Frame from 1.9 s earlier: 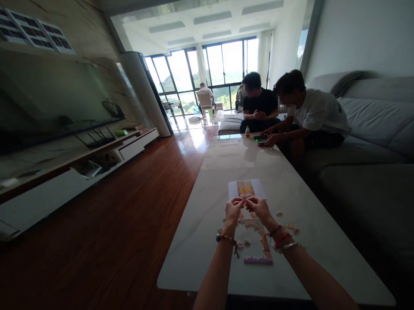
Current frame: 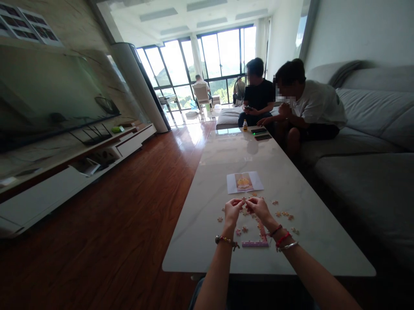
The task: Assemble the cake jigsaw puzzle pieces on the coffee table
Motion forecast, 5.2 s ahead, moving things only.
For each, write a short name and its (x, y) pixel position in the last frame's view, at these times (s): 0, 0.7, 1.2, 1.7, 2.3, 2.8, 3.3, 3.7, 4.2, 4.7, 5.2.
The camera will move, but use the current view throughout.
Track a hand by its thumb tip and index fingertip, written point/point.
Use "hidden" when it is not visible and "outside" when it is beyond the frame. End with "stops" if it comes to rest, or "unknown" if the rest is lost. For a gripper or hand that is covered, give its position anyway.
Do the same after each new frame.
pink jigsaw piece: (244, 201) (245, 195) (245, 198) (246, 238) (245, 219) (245, 197) (245, 204) (240, 231) stops
pink and orange jigsaw piece: (246, 201) (248, 196) (248, 198) (249, 238) (247, 219) (248, 197) (248, 204) (247, 230) stops
left hand: (246, 201)/(244, 203) (247, 195)/(246, 196) (247, 199)/(246, 201) (248, 238)/(246, 240) (245, 218)/(245, 220) (247, 197)/(246, 199) (247, 205)/(246, 207) (238, 234)/(239, 233) (239, 231)/(238, 227) (226, 222)/(221, 214) (229, 221)/(225, 213)
right hand: (245, 201)/(245, 204) (246, 195)/(247, 198) (247, 199)/(248, 203) (248, 237)/(249, 242) (246, 217)/(248, 224) (247, 197)/(248, 201) (248, 205)/(250, 209) (250, 231)/(251, 237) (257, 226)/(258, 230) (294, 227)/(294, 227) (290, 224)/(290, 218)

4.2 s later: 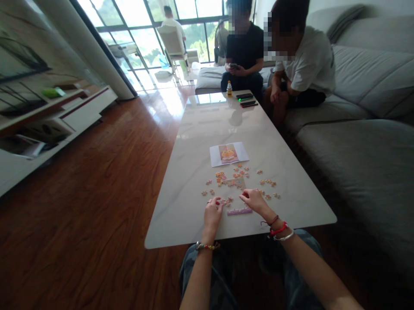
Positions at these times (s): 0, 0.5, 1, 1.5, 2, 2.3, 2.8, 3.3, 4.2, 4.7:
orange jigsaw piece: (273, 183) (273, 183) (273, 183) (273, 183) (273, 183) (265, 180) hidden hidden hidden hidden
left hand: (222, 203)/(221, 199) (209, 196)/(203, 189) (213, 194)/(208, 187) (213, 186)/(209, 181) (212, 188)/(205, 181) (210, 189)/(204, 182) (210, 188)/(206, 183) (210, 189)/(205, 183) (229, 202)/(229, 193) (223, 183)/(222, 178)
right hand: (241, 196)/(242, 200) (275, 194)/(274, 194) (271, 191)/(271, 186) (277, 199)/(274, 195) (269, 199)/(263, 187) (261, 196)/(258, 183) (249, 181)/(250, 170) (246, 175)/(245, 173) (242, 174)/(241, 171) (240, 166)/(239, 166)

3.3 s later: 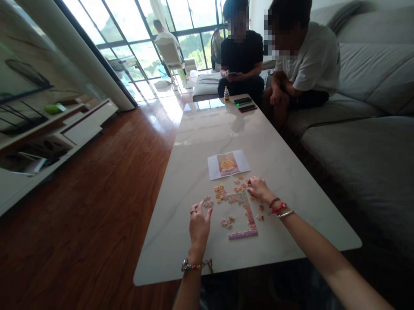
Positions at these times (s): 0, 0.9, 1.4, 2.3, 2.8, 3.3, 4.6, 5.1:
left hand: (209, 209)/(203, 202) (231, 223)/(231, 212) (223, 201)/(222, 195) (224, 199)/(222, 193) (224, 200)/(223, 195) (225, 188)/(224, 182) (233, 193)/(232, 187) (221, 207)/(221, 203)
right hand: (249, 188)/(248, 186) (245, 187)/(243, 184) (241, 180)/(240, 179) (248, 185)/(247, 184) (250, 176)/(248, 175) (252, 171)/(250, 170) (253, 185)/(250, 181) (245, 195)/(244, 193)

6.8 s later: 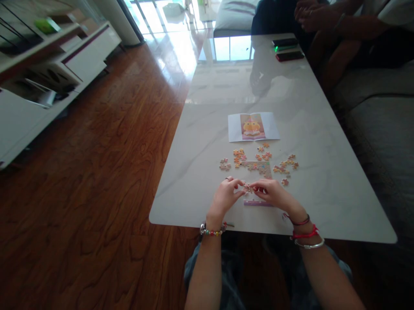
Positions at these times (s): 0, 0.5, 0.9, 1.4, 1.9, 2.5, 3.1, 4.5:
left hand: (245, 192)/(244, 187) (242, 194)/(245, 192) (242, 195)/(241, 192) (248, 189)/(251, 186) (247, 190)/(247, 184) (246, 189)/(246, 184) (237, 187)/(236, 180) (246, 190)/(251, 187)

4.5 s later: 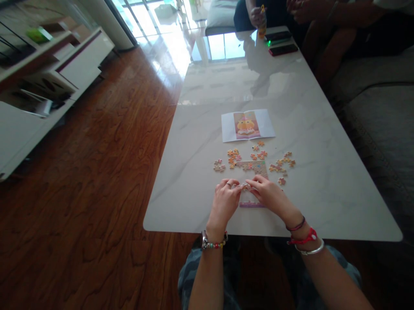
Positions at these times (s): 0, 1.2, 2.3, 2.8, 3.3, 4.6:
left hand: (242, 192)/(246, 188) (241, 185)/(240, 186) (244, 169)/(245, 168) (240, 202)/(243, 198) (237, 197)/(242, 188) (235, 200)/(244, 188)
right hand: (250, 190)/(245, 187) (249, 187)/(243, 186) (291, 166)/(292, 163) (250, 203)/(246, 196) (251, 187)/(249, 189) (247, 183)/(245, 185)

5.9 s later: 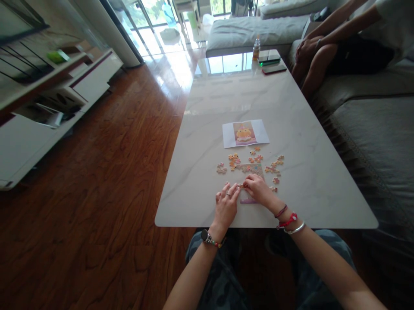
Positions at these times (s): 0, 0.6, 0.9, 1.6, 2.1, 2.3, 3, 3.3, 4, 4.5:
right hand: (245, 187)/(244, 188) (248, 191)/(242, 188) (256, 187)/(252, 180) (253, 186)/(250, 185) (254, 185)/(249, 184) (252, 183)/(246, 180) (243, 179)/(237, 178) (242, 179)/(237, 179) (243, 180)/(239, 180) (243, 180)/(240, 182)

